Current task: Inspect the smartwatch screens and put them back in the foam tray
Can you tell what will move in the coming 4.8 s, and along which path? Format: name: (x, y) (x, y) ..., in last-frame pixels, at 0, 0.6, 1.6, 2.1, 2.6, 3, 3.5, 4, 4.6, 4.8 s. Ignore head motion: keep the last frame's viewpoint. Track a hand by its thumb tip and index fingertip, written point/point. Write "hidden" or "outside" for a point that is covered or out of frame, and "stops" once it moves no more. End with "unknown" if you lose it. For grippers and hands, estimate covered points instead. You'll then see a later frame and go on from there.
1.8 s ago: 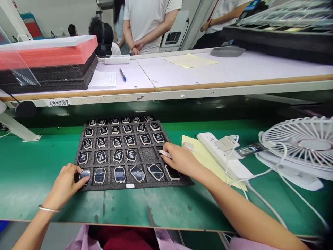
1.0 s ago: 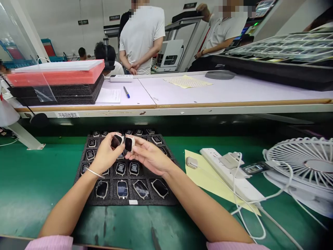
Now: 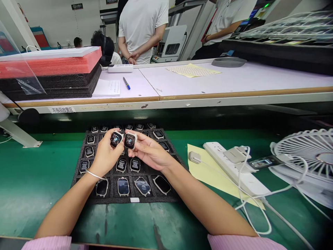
left hand: (123, 141)/(120, 130) (123, 143)/(121, 132) (124, 144)/(123, 133) (125, 143)/(122, 132) (125, 143)/(122, 133) (125, 144)/(123, 133) (122, 133)/(118, 127) (122, 135)/(120, 127) (125, 141)/(119, 130) (123, 142)/(119, 131)
right hand: (134, 144)/(126, 132) (134, 146)/(126, 134) (136, 146)/(127, 134) (136, 145)/(127, 135) (136, 145)/(127, 135) (136, 145)/(127, 135) (134, 134)/(129, 132) (135, 139)/(132, 130) (135, 138)/(129, 131) (133, 144)/(128, 132)

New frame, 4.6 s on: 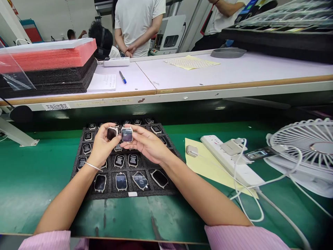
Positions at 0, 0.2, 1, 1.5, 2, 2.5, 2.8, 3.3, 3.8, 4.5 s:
right hand: (131, 133)/(125, 126) (129, 139)/(124, 128) (129, 142)/(122, 131) (130, 143)/(123, 131) (130, 142)/(124, 131) (130, 143)/(123, 132) (131, 142)/(123, 131) (131, 142)/(124, 132) (131, 142)/(124, 132) (130, 132)/(126, 128)

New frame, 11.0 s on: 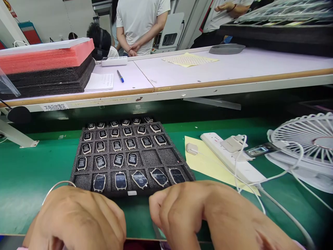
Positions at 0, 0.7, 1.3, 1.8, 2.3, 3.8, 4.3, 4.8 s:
silver square smartwatch: hidden hidden hidden (119, 157) (117, 136) (122, 138) stops
silver square smartwatch: hidden hidden hidden (150, 159) (133, 137) (136, 137) stops

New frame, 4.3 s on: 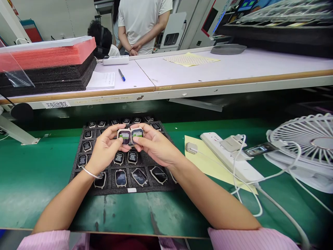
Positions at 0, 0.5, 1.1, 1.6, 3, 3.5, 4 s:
silver square smartwatch: (124, 137) (124, 137) (115, 102) (113, 26) (124, 133) (124, 134) (124, 137)
silver square smartwatch: (137, 135) (137, 135) (136, 100) (154, 5) (138, 130) (137, 131) (138, 138)
left hand: (126, 138)/(125, 127) (123, 140)/(124, 127) (115, 109)/(113, 85) (121, 54)/outside (129, 138)/(125, 126) (127, 137)/(125, 126) (121, 136)/(124, 129)
right hand: (132, 140)/(131, 129) (132, 142)/(131, 129) (137, 91)/(132, 88) (149, 39)/outside (137, 136)/(134, 125) (137, 137)/(134, 125) (137, 132)/(136, 131)

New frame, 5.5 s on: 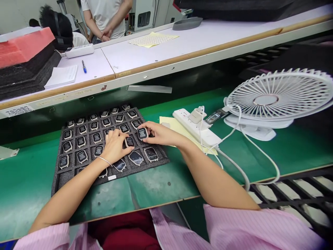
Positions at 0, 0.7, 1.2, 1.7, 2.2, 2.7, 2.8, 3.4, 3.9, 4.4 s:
silver square smartwatch: (130, 142) (120, 148) stops
silver square smartwatch: (143, 133) (139, 140) (139, 140) (139, 140) hidden hidden hidden hidden hidden hidden
silver square smartwatch: hidden (82, 177) (79, 169) (86, 130) (88, 131) stops
silver square smartwatch: (102, 172) (102, 171) (103, 173) (101, 147) (97, 128) stops
left hand: (132, 148)/(128, 136) (79, 178)/(75, 176) (82, 170)/(81, 169) (93, 133)/(89, 126) (93, 133)/(89, 126) stops
right hand: (143, 140)/(137, 130) (105, 173)/(104, 167) (102, 178)/(100, 176) (91, 147)/(93, 146) (97, 131)/(95, 122) stops

